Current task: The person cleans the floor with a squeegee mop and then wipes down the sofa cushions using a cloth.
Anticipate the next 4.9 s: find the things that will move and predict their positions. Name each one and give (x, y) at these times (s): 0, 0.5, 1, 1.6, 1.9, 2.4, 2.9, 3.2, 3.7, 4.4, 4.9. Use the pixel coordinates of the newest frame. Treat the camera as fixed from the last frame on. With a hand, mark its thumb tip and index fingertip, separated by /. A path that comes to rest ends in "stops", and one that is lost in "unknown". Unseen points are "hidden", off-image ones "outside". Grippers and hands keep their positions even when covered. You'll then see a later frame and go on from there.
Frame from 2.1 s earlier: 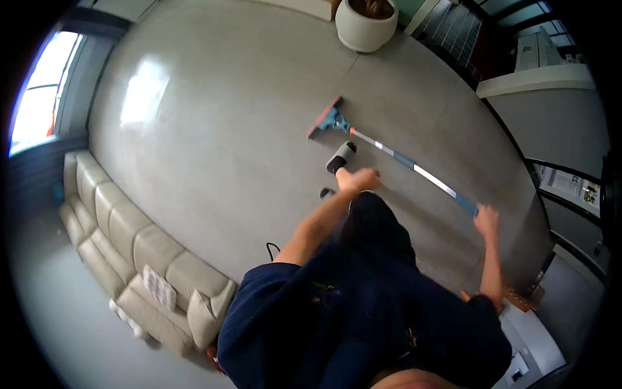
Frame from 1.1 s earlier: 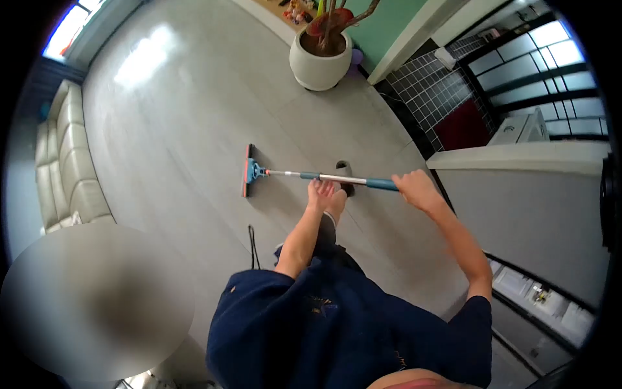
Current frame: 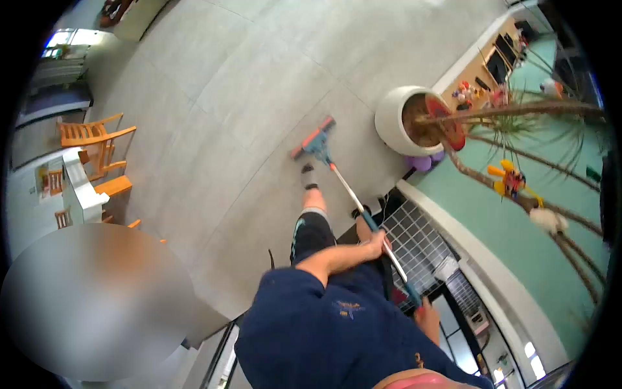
teal and orange squeegee mop: (367, 218) (306, 138) (181, 94) (321, 169) (386, 234) (264, 151) (172, 84) (138, 77) (115, 69) (110, 39) (90, 27)
left hand: (383, 229)/(383, 232) (326, 171)/(334, 168) (279, 240)/(284, 236) (349, 202)/(356, 208) (431, 271)/(427, 278) (311, 187)/(318, 187) (200, 151)/(210, 147) (150, 133)/(156, 135) (118, 93)/(114, 84) (107, 66)/(108, 60) (99, 27)/(98, 26)
right hand: (419, 309)/(423, 297) (386, 200)/(387, 193) (215, 118)/(218, 119) (387, 231)/(388, 227) (440, 312)/(445, 306) (332, 209)/(337, 207) (213, 99)/(218, 102) (160, 98)/(164, 99) (130, 84)/(130, 83) (116, 49)/(118, 48) (85, 26)/(85, 30)

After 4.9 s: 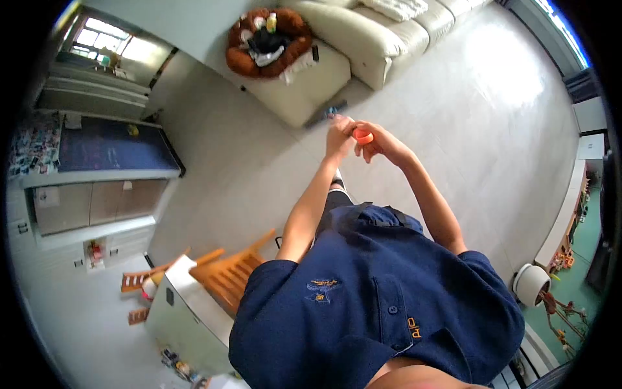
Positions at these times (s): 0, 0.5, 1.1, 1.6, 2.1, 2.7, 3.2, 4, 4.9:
teal and orange squeegee mop: (348, 126) (291, 42) outside outside outside outside (330, 7) stops
white cleaning cloth: (299, 66) (299, 66) (299, 66) (299, 66) (299, 66) (295, 66) (301, 77) (261, 106) (298, 86)
black remote control: (315, 53) (315, 53) (315, 53) (315, 53) (315, 53) (315, 53) (315, 53) (323, 61) (361, 73)
left hand: (356, 131)/(351, 126) (283, 12)/(280, 25) outside outside (319, 45)/(316, 49) (286, 70)/(283, 71) (297, 67)/(298, 59) (267, 99)/(264, 101) (306, 76)/(301, 71)

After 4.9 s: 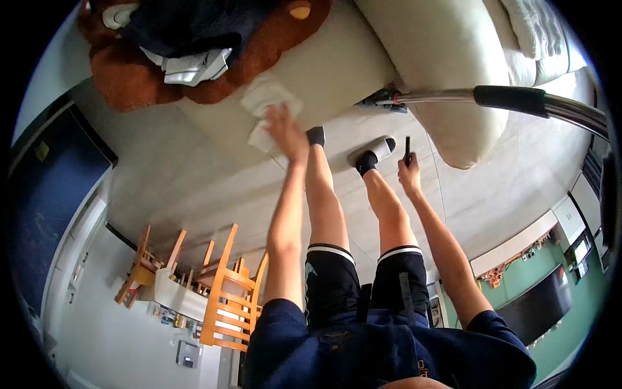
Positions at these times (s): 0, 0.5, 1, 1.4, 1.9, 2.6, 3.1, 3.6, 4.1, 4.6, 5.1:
teal and orange squeegee mop: (509, 99) (509, 99) (509, 99) (509, 99) (509, 99) (392, 260) (476, 61) stops
white cleaning cloth: (270, 107) (342, 83) (241, 164) (271, 184) (466, 150) outside outside hidden outside (429, 52) (450, 109)
black remote control: (407, 152) (395, 150) (302, 63) (292, 54) stops
left hand: (294, 116)/(281, 100) (332, 102)/(351, 94) (236, 186)/(238, 177) (263, 189)/(274, 183) (490, 187)/(500, 177) unknown
right hand: (400, 160)/(404, 160) (389, 157)/(393, 157) (299, 76)/(314, 61) (379, 154)/(375, 149) unknown

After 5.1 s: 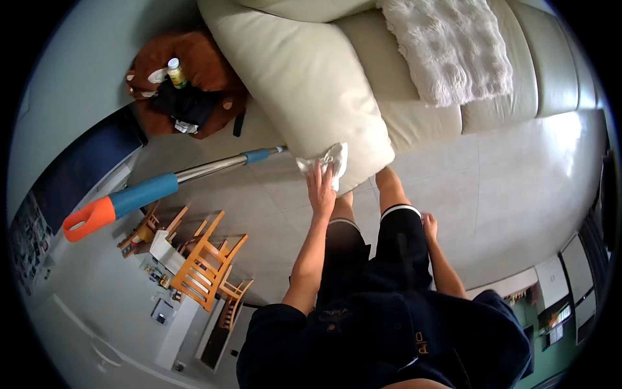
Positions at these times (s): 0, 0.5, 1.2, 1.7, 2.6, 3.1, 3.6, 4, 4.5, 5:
white cleaning cloth: (326, 163) (284, 44) (353, 138) (382, 104) (377, 127) (377, 60) (416, 128) (404, 61) (426, 86) (442, 133)
fluffy white cushion: (449, 47) (449, 47) (449, 47) (449, 47) (449, 47) (484, 117) (505, 211) (484, 215) (485, 217) (493, 209)
left hand: (330, 186)/(330, 165) (283, 72)/(282, 49) (357, 153)/(362, 150) (381, 116)/(383, 117) (387, 132)/(389, 131) (383, 81)/(385, 67) (405, 133)/(406, 122) (410, 83)/(417, 73) (413, 89)/(416, 80) (435, 138)/(441, 136)
right hand: (425, 214)/(421, 214) (428, 219)/(425, 217) (412, 177)/(409, 173) (391, 174)/(387, 170) (444, 117)/(441, 118) (510, 160)/(506, 159) (506, 226)/(505, 225) (485, 241)/(479, 239) (482, 241)/(477, 239) (494, 234)/(491, 231)

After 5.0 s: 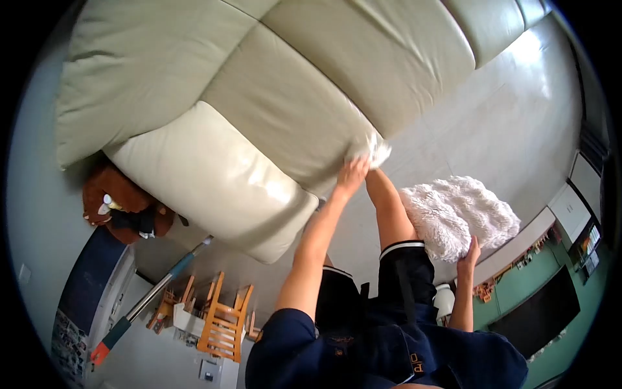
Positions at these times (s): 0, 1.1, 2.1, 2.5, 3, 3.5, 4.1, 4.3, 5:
white cleaning cloth: (369, 152) (73, 52) (110, 9) (92, 173) (170, 59) (103, 158) (254, 25) (148, 145) (284, 1)
fluffy white cushion: (459, 217) (301, 136) stops

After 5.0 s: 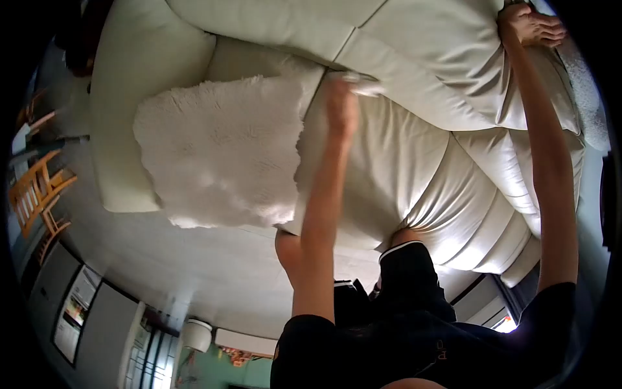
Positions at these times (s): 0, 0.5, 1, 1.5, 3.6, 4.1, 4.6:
white cleaning cloth: (358, 85) (307, 196) (338, 115) (282, 231) hidden hidden (417, 153)
left hand: (353, 95)/(353, 88) (312, 204)/(307, 200) (341, 133)/(339, 123) (295, 229)/(290, 230) unknown

